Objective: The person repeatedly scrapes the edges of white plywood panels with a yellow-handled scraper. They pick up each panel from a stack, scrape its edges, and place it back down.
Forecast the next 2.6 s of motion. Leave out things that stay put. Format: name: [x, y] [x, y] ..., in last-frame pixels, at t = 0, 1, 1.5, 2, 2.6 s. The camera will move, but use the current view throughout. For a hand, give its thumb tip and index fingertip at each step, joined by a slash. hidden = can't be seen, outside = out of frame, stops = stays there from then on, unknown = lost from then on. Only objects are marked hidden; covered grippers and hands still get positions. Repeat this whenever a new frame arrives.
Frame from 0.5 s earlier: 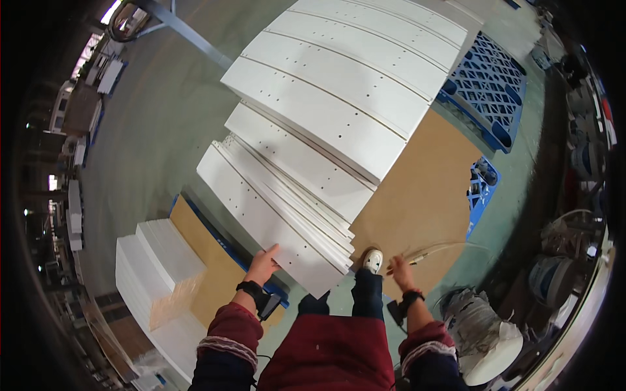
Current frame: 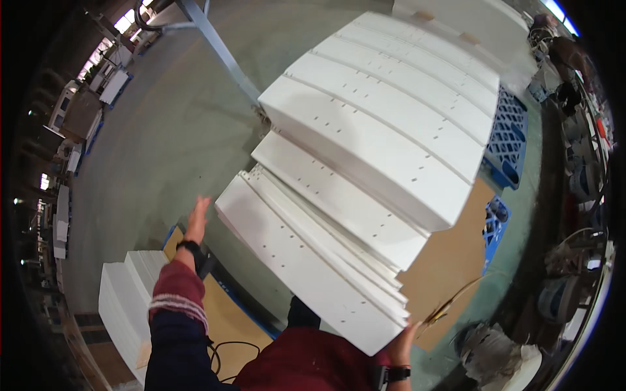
bunch of white plywood panels: [305, 266] [300, 257] [298, 274] [302, 287] [292, 298]
left hand: [198, 194]/[208, 195] [241, 178]/[248, 190] [230, 202]/[237, 211] [225, 216]/[235, 225] [228, 222]/[236, 230]
right hand: [421, 320]/[403, 306] [413, 318]/[398, 311] [408, 328]/[393, 321] [418, 328]/[401, 323] [406, 343]/[390, 337]

